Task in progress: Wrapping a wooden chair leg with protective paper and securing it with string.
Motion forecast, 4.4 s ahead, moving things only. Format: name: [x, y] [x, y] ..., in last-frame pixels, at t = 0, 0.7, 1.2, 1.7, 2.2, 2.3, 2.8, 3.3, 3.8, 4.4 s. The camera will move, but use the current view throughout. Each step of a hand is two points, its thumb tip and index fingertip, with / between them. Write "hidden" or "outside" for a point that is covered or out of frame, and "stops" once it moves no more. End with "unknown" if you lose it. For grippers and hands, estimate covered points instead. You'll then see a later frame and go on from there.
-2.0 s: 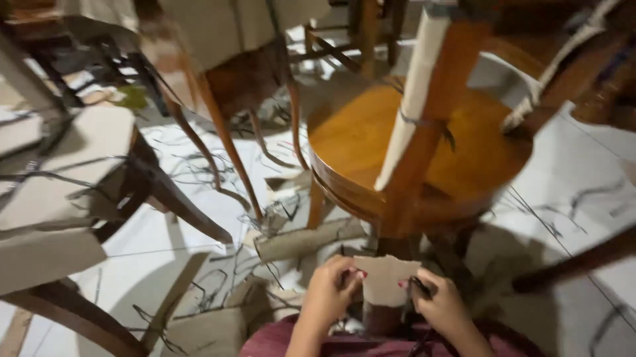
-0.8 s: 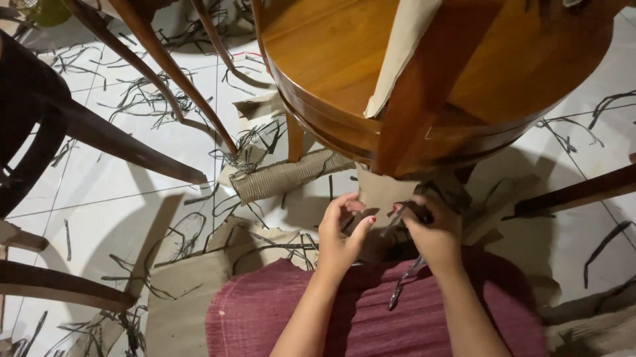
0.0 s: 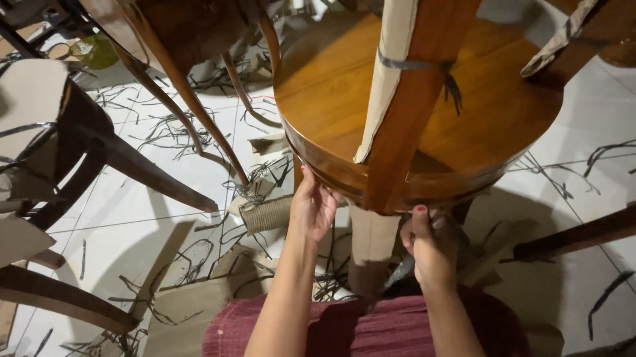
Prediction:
round-seated wooden chair: [415, 111] [360, 115] [347, 111] stops
piece of brown cardboard wrap: [374, 236] [374, 236] [362, 239] [329, 243] [328, 243] [329, 243] stops
black plastic string: [412, 253] [422, 232] [407, 247] [353, 261] [355, 256] [352, 254] [354, 263] [366, 246] [351, 278] [335, 270]
left hand: [304, 166]/[321, 157] [296, 213]/[301, 198] [364, 246]/[356, 224] [331, 246]/[332, 239] [319, 249]/[311, 227] [321, 246]/[310, 229] [330, 243]/[313, 230] [341, 252]/[309, 217] [366, 292]/[345, 280] [330, 278]/[332, 255]
right hand: [425, 204]/[419, 233] [402, 205]/[391, 214] [381, 236]/[386, 221] [337, 243]/[336, 238] [343, 244]/[343, 241] [344, 243]/[345, 239] [347, 240]/[347, 234] [360, 244]/[369, 235] [360, 270]/[352, 251] [359, 281]/[340, 282]

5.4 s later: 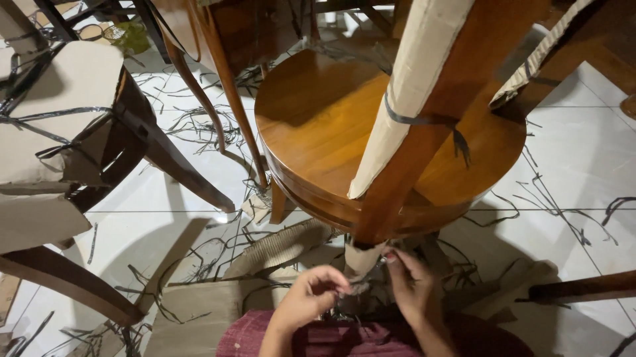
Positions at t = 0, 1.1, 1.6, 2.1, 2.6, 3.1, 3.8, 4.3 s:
black plastic string: [362, 279] [338, 258] [346, 269] [375, 254] [381, 257] [380, 264] [378, 261] [371, 267]
left hand: [336, 297]/[346, 290] [333, 230]/[341, 236] [354, 259]/[361, 264] [366, 263]/[373, 263] [376, 258]/[378, 252] [377, 264]/[381, 257] [366, 264]/[376, 273] [369, 270]/[371, 269]
right hand: [391, 260]/[386, 249] [359, 253]/[378, 237] [371, 256]/[391, 249] [384, 259]/[391, 245] [383, 274]/[378, 271] [382, 273]/[397, 246] [382, 264]/[382, 257] [376, 262]/[378, 264]

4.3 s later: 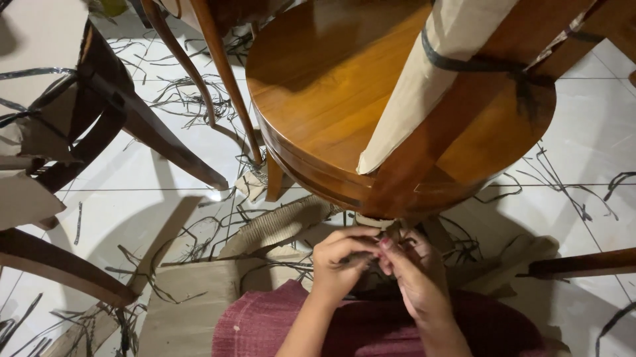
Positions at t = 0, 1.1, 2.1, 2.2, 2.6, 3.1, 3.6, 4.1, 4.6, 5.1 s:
black plastic string: [378, 248] [362, 230] [376, 224] [376, 224] [387, 239] [384, 239] [386, 228] [376, 236] [384, 232] [377, 227]
left hand: [375, 251]/[378, 250] [350, 249]/[351, 232] [372, 231]/[380, 233] [374, 235]/[384, 238] [383, 236]/[371, 237] [375, 230]/[392, 230] [370, 230]/[392, 235] [366, 236]/[381, 234] [378, 233]/[377, 234] [380, 237]/[369, 233]
right hand: [383, 242]/[385, 244] [395, 210]/[400, 221] [402, 212]/[396, 228] [410, 212]/[399, 229] [413, 261]/[405, 259] [386, 259]/[384, 255] [394, 234]/[394, 234] [383, 237]/[387, 234] [392, 236]/[387, 241] [396, 241]/[386, 234]

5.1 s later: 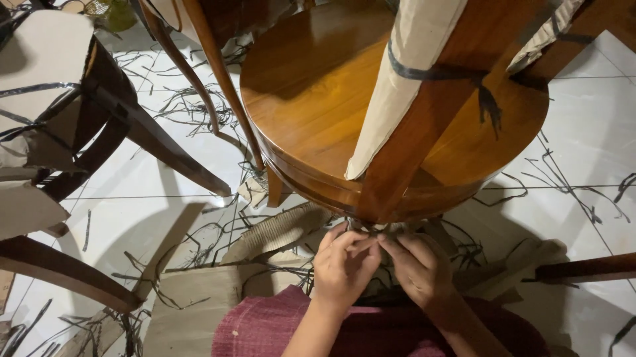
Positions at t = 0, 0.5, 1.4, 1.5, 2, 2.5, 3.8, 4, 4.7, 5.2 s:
black plastic string: hidden hidden hidden hidden [336, 282] [360, 275] [351, 279] [378, 261] [360, 254] [371, 263]
left hand: [375, 241]/[363, 237] [372, 245]/[351, 229] [348, 245]/[331, 252] [343, 253]/[338, 256] [369, 340]/[360, 324] [355, 297]/[351, 285] [336, 263]/[341, 270] [332, 245]/[328, 264] [337, 253]/[339, 256] [369, 261]/[369, 269]
right hand: [392, 245]/[382, 238] [387, 242]/[381, 241] [395, 238]/[393, 231] [404, 244]/[398, 242] [338, 283]/[348, 288] [373, 275]/[373, 288] [456, 275]/[459, 281] [421, 243]/[420, 240] [385, 246]/[383, 245] [382, 277]/[379, 274]

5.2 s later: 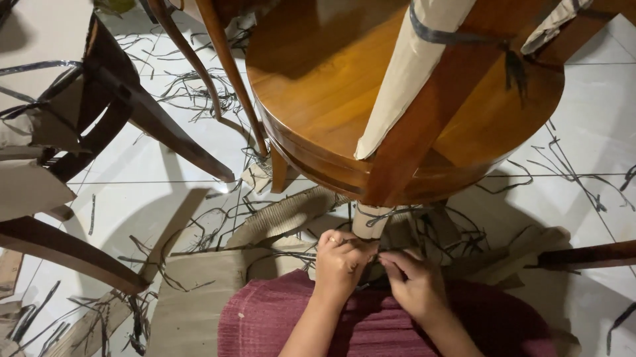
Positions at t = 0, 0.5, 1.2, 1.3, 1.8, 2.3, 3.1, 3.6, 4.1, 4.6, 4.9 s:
left hand: [372, 246]/[371, 254] [367, 250]/[381, 244] [373, 264]/[374, 257] [374, 259]/[374, 257] [351, 246]/[356, 259] [365, 259]/[369, 256] [370, 257]/[380, 253] [376, 253]/[384, 246] [370, 245]/[378, 245] [367, 244]/[366, 241] [374, 246]/[361, 246]
right hand: [385, 262]/[382, 258] [392, 256]/[386, 251] [371, 251]/[380, 257] [374, 244]/[377, 254] [391, 234]/[388, 260] [389, 226]/[384, 240] [389, 234]/[385, 247] [391, 257]/[387, 244] [387, 248]/[379, 243] [383, 250]/[377, 243] [384, 244]/[379, 238]

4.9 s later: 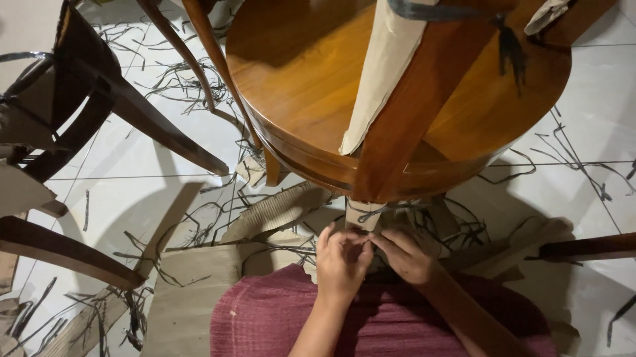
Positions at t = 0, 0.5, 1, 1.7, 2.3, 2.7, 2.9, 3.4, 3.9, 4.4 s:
black plastic string: hidden hidden hidden hidden [395, 275] [384, 279] [364, 261] [371, 249] [363, 247] [372, 266]
left hand: [369, 242]/[355, 242] [369, 245]/[345, 232] [359, 246]/[334, 247] [375, 342]/[375, 335] [389, 267]/[393, 274] [380, 281]/[382, 294] [356, 266]/[341, 250] [365, 243]/[355, 237] [332, 226]/[338, 215] [356, 253]/[367, 255]
right hand: [379, 240]/[373, 234] [375, 242]/[371, 244] [381, 237]/[379, 234] [384, 249]/[391, 239] [400, 290]/[407, 296] [389, 264]/[382, 275] [383, 251]/[380, 255] [379, 224]/[376, 219] [376, 225]/[382, 234] [380, 254]/[378, 263]

